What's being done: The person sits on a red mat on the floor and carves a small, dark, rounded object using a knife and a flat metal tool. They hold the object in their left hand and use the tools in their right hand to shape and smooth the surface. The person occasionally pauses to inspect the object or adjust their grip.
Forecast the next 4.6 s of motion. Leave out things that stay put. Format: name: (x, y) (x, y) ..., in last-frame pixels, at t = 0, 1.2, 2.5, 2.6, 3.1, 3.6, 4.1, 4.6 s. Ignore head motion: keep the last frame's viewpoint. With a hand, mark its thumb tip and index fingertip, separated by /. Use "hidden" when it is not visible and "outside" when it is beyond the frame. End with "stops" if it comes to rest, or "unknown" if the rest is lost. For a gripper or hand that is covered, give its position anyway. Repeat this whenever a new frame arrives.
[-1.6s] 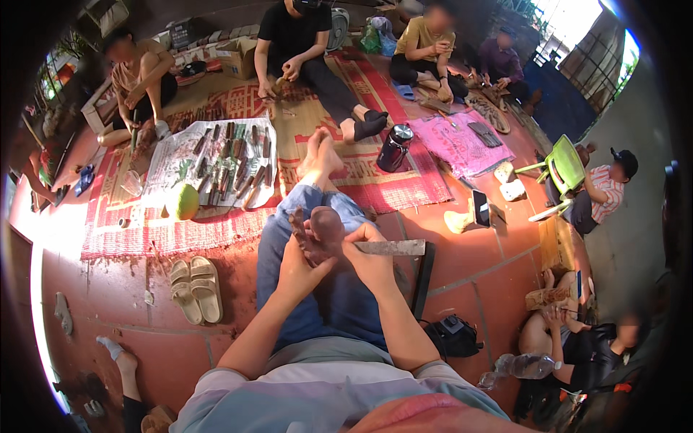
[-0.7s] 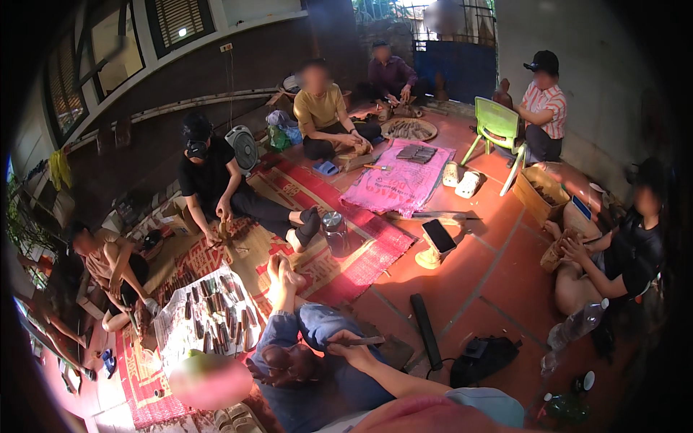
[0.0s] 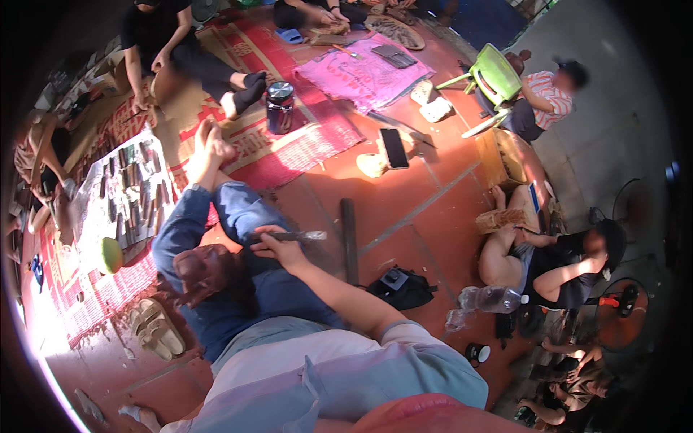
flat metal carving blade: (290, 236) (300, 207) (283, 221) (280, 225) (283, 211) (215, 232) (214, 210) (280, 199)
left hand: (215, 151)/(200, 133) (205, 151)/(196, 139) (139, 392)/(132, 386) (140, 393)/(134, 387) (159, 307)/(158, 299) (150, 253)/(159, 240) (175, 266)/(170, 249) (157, 248)/(191, 249)
right hand: (264, 235)/(258, 231) (278, 208)/(268, 210) (258, 230)/(255, 228) (254, 233)/(251, 231) (252, 225)/(253, 223) (194, 264)/(196, 258) (203, 254)/(205, 248) (244, 219)/(246, 212)

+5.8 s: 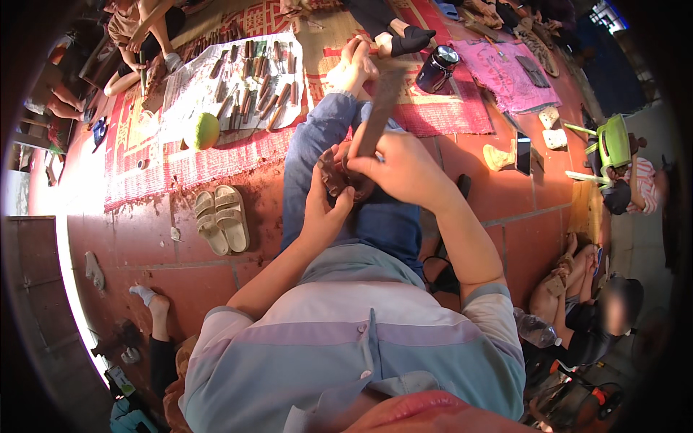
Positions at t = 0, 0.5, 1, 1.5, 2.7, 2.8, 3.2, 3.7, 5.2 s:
flat metal carving blade: (375, 121) (430, 68) (391, 91) (416, 141) (418, 144) (418, 148) (420, 145) (420, 148) (374, 80)
left hand: (351, 189)/(332, 148) (351, 188)/(333, 143) (314, 151)/(335, 150) (338, 171)/(357, 153) (336, 176)/(355, 157) (337, 184)/(357, 155) (339, 131)/(357, 154) (340, 148)/(360, 151) (321, 118)/(367, 136)
right hand: (362, 150)/(366, 143) (390, 102)/(395, 100) (365, 138)/(369, 134) (389, 141)/(391, 139) (392, 147)/(392, 145) (392, 148)/(393, 147) (393, 148)/(393, 148) (394, 150)/(393, 149) (356, 137)/(356, 129)

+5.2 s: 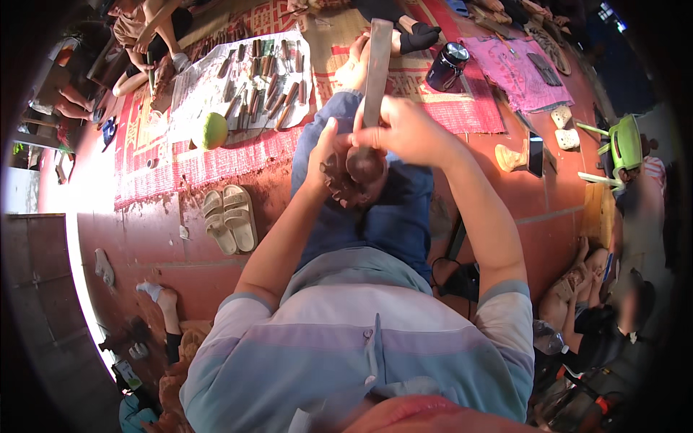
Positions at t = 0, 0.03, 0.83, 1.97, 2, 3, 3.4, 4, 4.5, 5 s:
dark carved wooden figurine: (355, 173) (354, 173) (357, 175) (359, 178) (359, 178) (340, 185) (353, 182) (349, 185) (349, 184) (354, 179)
flat metal carving blade: (376, 80) (376, 73) (357, 84) (361, 82) (358, 85) (312, 130) (349, 88) (336, 97) (333, 101) (340, 80)
left hand: (325, 120)/(372, 137) (325, 120)/(372, 137) (331, 125)/(351, 122) (225, 111)/(235, 93) (260, 123)/(266, 102) (341, 192)/(335, 155) (346, 193)/(343, 151) (346, 188)/(345, 162) (345, 188)/(346, 155) (353, 187)/(345, 148)
right hand: (359, 139)/(359, 132) (358, 138)/(358, 130) (354, 152)/(355, 142) (353, 153)/(355, 140) (353, 155)/(354, 140) (337, 166)/(343, 151) (349, 141)/(353, 133) (341, 154)/(344, 147) (344, 148)/(347, 142) (351, 137)/(352, 130)

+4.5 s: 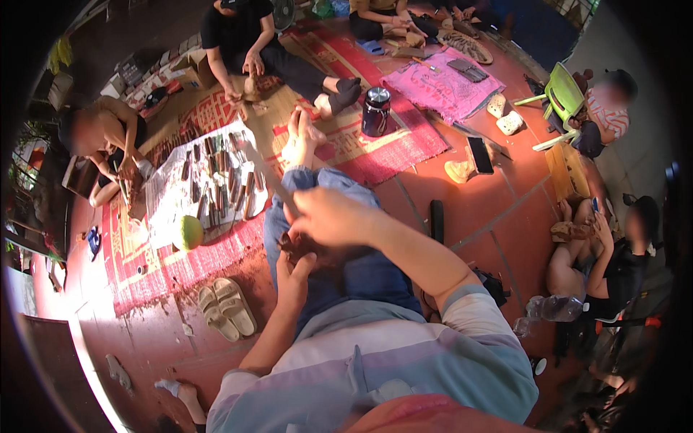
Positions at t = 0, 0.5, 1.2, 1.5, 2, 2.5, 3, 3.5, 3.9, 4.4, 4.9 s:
flat metal carving blade: (276, 186) (276, 168) (347, 128) (367, 176) (331, 170) (322, 185) (365, 177) (325, 188) (328, 173) (312, 191) (329, 195)
left hand: (310, 255)/(303, 227) (316, 253)/(301, 222) (312, 253)/(294, 226) (291, 240)/(292, 231) (306, 253)/(284, 224) (309, 251)/(288, 224) (311, 257)/(285, 229) (311, 258)/(286, 229) (306, 261)/(280, 232) (308, 260)/(282, 229) (315, 259)/(290, 227)
right hand: (296, 223)/(297, 217) (298, 213)/(298, 206) (329, 164)/(329, 160) (359, 175)/(346, 180) (303, 211)/(304, 203) (304, 218)/(303, 210) (337, 190)/(341, 183) (308, 229)/(309, 221) (300, 196)/(302, 189) (303, 232)/(303, 226) (312, 234)/(305, 229)

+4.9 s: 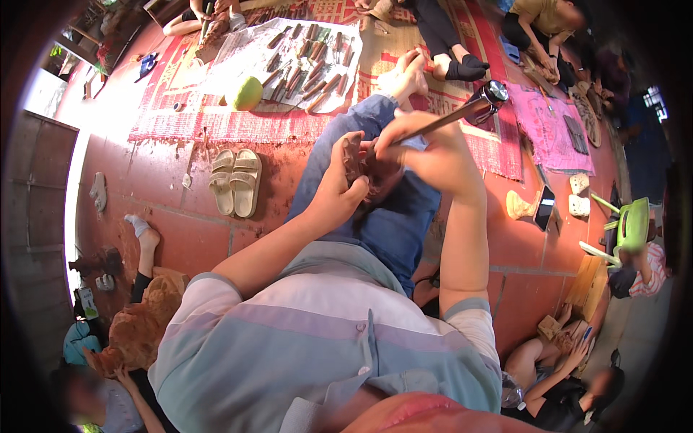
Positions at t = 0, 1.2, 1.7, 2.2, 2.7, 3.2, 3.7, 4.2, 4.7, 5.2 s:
flat metal carving blade: (430, 127) (447, 164) (423, 173) (424, 175) (435, 188) (429, 186) (494, 179) (430, 104) (416, 104) (450, 80)
left hand: (364, 179)/(360, 134) (318, 133)/(323, 131) (311, 123)/(318, 116) (344, 144)/(370, 128) (355, 118)/(370, 115) (322, 203)/(329, 185) (393, 258)/(414, 249) (370, 183)/(372, 150) (366, 178)/(369, 153) (360, 178)/(366, 153)
right hand: (387, 151)/(384, 142) (428, 156)/(430, 154) (405, 167)/(405, 164) (406, 170)/(406, 165) (424, 183)/(424, 179) (430, 180)/(420, 178) (462, 171)/(472, 161) (395, 143)/(401, 132) (384, 150)/(390, 138) (415, 111)/(419, 107)

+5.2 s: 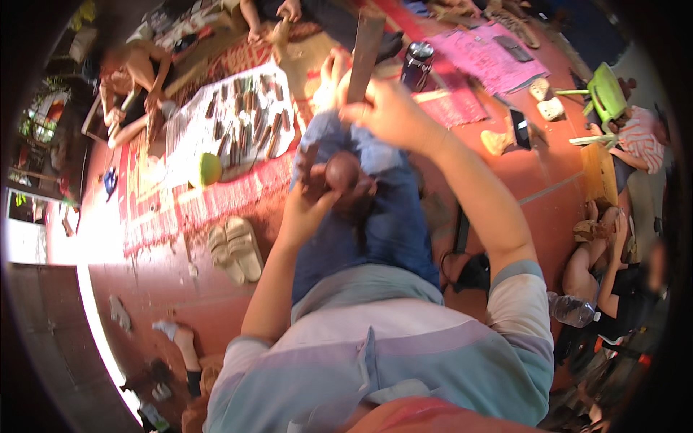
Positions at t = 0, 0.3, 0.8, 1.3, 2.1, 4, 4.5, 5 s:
dark carved wooden figurine: (337, 181) (339, 182) (340, 184) (344, 194) (343, 198) (338, 188) (338, 192) (340, 181)
flat metal carving blade: (362, 67) (362, 95) (308, 103) (304, 122) (286, 136) (309, 113) (323, 118) (355, 99)
left hand: (336, 196)/(330, 171) (296, 170)/(303, 147) (289, 150)/(309, 138) (287, 152)/(307, 139) (286, 150)/(309, 138) (282, 154)/(315, 136) stops
right hand: (347, 112)/(349, 106) (344, 152)/(341, 141) (331, 161)/(329, 154) (322, 168)/(321, 161) (319, 176)/(317, 162) (327, 149)/(329, 139) (332, 161)/(334, 150) (345, 160)/(345, 151)

